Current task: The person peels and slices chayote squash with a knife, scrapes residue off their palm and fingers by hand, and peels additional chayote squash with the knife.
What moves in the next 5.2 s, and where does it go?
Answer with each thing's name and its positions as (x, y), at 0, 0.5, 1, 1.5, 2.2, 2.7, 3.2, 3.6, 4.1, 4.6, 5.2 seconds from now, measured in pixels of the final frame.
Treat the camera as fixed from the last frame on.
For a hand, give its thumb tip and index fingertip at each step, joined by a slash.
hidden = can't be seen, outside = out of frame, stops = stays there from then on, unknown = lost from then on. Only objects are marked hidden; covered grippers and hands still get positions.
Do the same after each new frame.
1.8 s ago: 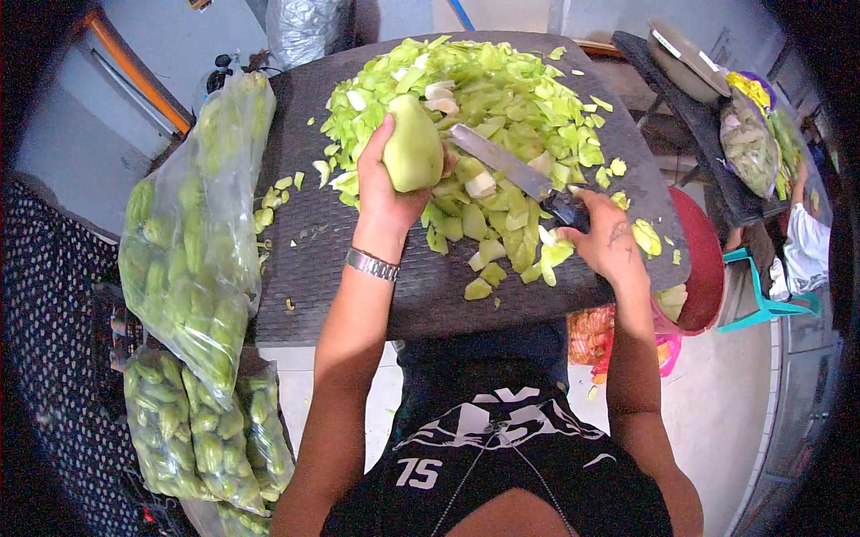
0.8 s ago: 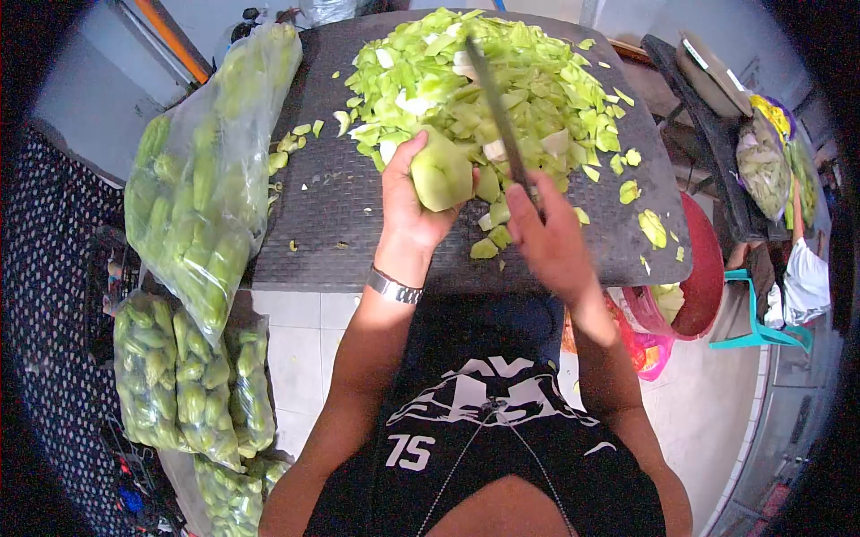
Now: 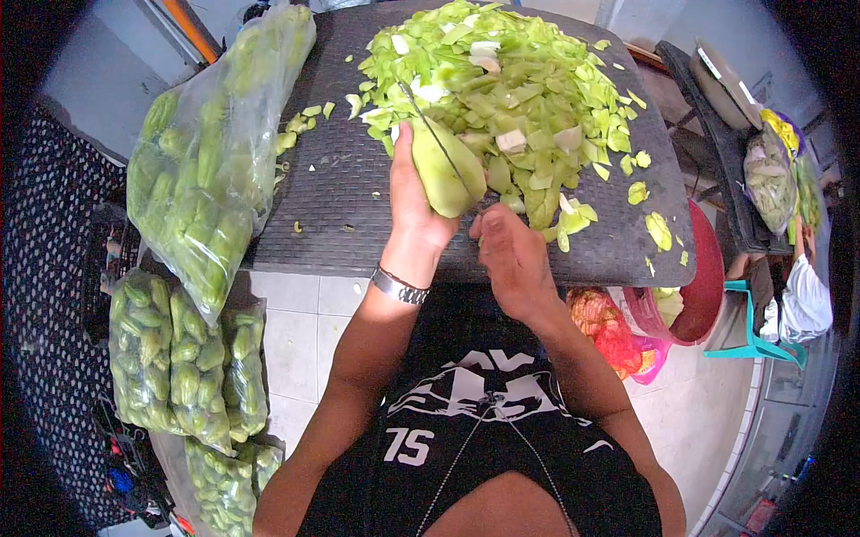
large knife with black handle: (449, 158) (446, 166) (449, 145) (448, 193) (456, 188) (465, 181) (453, 189) (453, 186) (566, 91) (499, 108) (468, 101)
peeled pale green chayote: (445, 168) (440, 169) (446, 171) (440, 192) (444, 193) (448, 184) (438, 187) (434, 208) (454, 133) (490, 83) (481, 93)
left hand: (402, 127)/(440, 125) (386, 127)/(430, 121) (370, 125)/(410, 118) (439, 222)/(446, 145) (448, 227)/(434, 159) (449, 215)/(438, 147) (398, 196)/(413, 219) (435, 186)/(430, 193) (430, 107)/(464, 101) (461, 56)/(487, 57) (455, 69)/(479, 75)
right hand: (489, 216)/(481, 234) (472, 222)/(480, 237) (480, 202)/(486, 229) (471, 212)/(486, 213) (487, 198)/(503, 178) (485, 199)/(497, 184) (492, 224)/(496, 197) (490, 219)/(504, 211) (549, 120)/(546, 127) (509, 139)/(542, 109) (486, 126)/(519, 81)

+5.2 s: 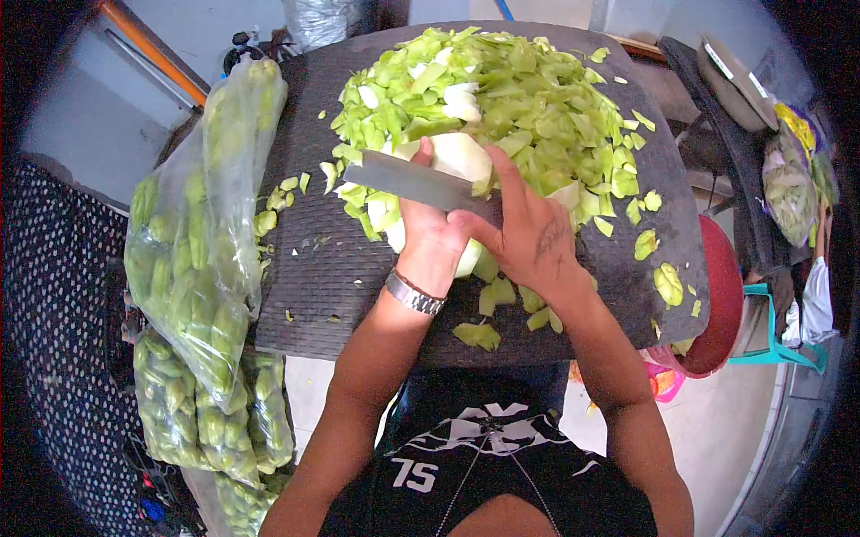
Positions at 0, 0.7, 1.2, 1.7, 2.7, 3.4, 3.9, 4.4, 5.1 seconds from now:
large knife with black handle: (433, 188) (561, 144) (574, 195) (514, 237) (507, 233) (520, 259) (538, 242) (481, 252) (487, 240)
peeled pale green chayote: (454, 162) (443, 168) (445, 157) (444, 164) (457, 173) (467, 172) (454, 163) (432, 163) (432, 164)
left hand: (420, 140)/(451, 138) (403, 135)/(439, 126) (404, 127)/(459, 115) (402, 131)/(446, 119) (425, 139)/(478, 131) (434, 134)/(491, 142) (408, 136)/(466, 128) (379, 134)/(433, 118) (387, 135)/(437, 124)
right hand: (455, 220)/(495, 149) (576, 137)/(542, 158) (578, 201)/(579, 180) (516, 275)/(535, 209) (508, 269)/(522, 211) (530, 289)/(530, 232) (540, 267)/(549, 216) (512, 307)/(508, 263) (519, 287)/(517, 270)

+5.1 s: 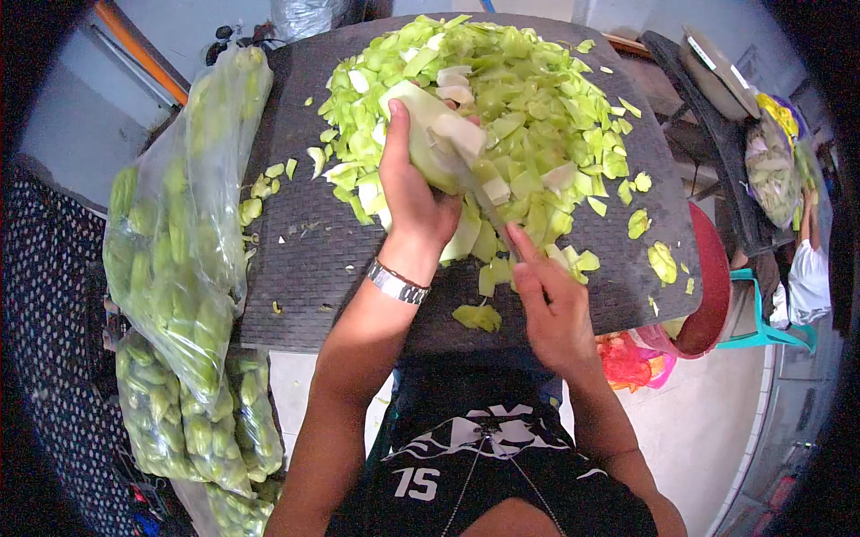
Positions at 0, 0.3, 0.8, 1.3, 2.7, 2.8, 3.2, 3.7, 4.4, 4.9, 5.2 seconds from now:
large knife with black handle: (489, 215) (533, 201) (526, 226) (518, 232) (487, 220) (487, 218) (486, 211) (539, 170) (556, 180) (586, 236) (579, 221)
peeled pale green chayote: (433, 137) (437, 141) (451, 147) (467, 151) (447, 144) (444, 143) (440, 137) (473, 163) (702, 240) hidden hidden
left hand: (388, 106)/(438, 98) (402, 110)/(441, 99) (427, 103)/(463, 99) (437, 106)/(484, 111) (388, 111)/(441, 96) (388, 110)/(440, 94) (397, 108)/(444, 104) (453, 123)/(479, 121) (714, 252)/(711, 251) (667, 200)/(648, 153) (441, 255)/(423, 206)
right hand: (525, 261)/(520, 245) (550, 245)/(536, 261) (544, 266)/(545, 282) (534, 275)/(530, 288) (520, 275)/(515, 233) (519, 274)/(516, 232) (517, 271)/(516, 225) (549, 221)/(544, 206) (546, 265)/(550, 236) (572, 253)/(560, 244) (567, 252)/(557, 251)

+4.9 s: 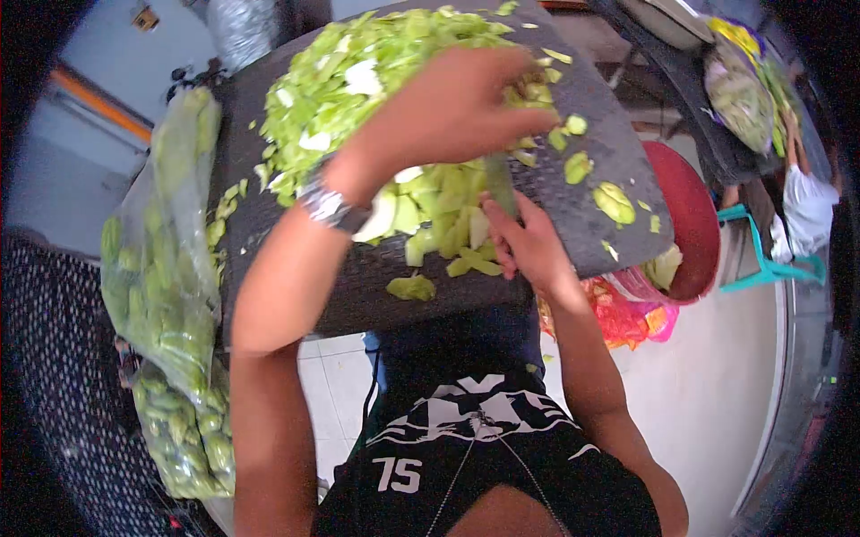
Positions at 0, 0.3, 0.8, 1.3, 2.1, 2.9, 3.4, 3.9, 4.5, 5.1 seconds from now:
large knife with black handle: (501, 188) (488, 175) (424, 161) (419, 152) (452, 274) (451, 278) (447, 279) (459, 272) (470, 246) (462, 254)
peeled chayote half: (375, 217) (374, 213) (405, 231) (384, 201) (372, 191) (381, 190) (375, 197) (377, 194) (392, 201) (393, 203)
left hand: (551, 124)/(528, 85) (365, 235)/(344, 195) (391, 259)/(391, 216) (320, 171)/(371, 164) (313, 168)/(362, 152) (317, 169)/(364, 152) (305, 197)/(349, 168) (317, 168)/(366, 156) (326, 179)/(380, 159) (331, 178)/(377, 160)
right hand: (484, 208)/(479, 203) (478, 208)/(475, 209) (402, 224)/(419, 193) (411, 202)/(412, 193) (472, 316)/(469, 260) (465, 317)/(464, 261) (456, 314)/(458, 260) (483, 309)/(466, 254) (503, 282)/(486, 229) (489, 285)/(476, 231)

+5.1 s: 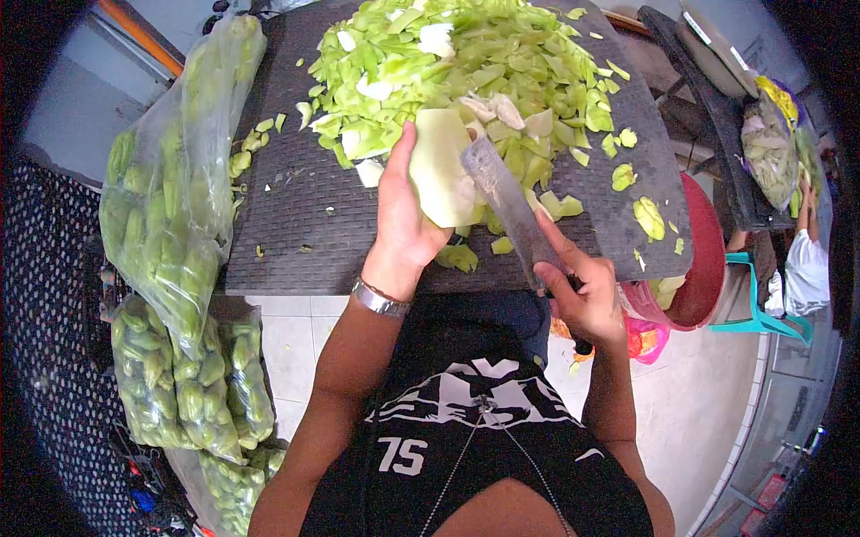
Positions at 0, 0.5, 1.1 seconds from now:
large knife with black handle: (521, 231) (505, 247) (542, 246)
peeled chayote half: (445, 168) (438, 163) (401, 143)
left hand: (408, 123)/(456, 119) (393, 128)/(452, 122) (365, 112)/(389, 100)
right hand: (540, 267)/(541, 211) (521, 284)/(521, 231) (548, 279)/(552, 229)

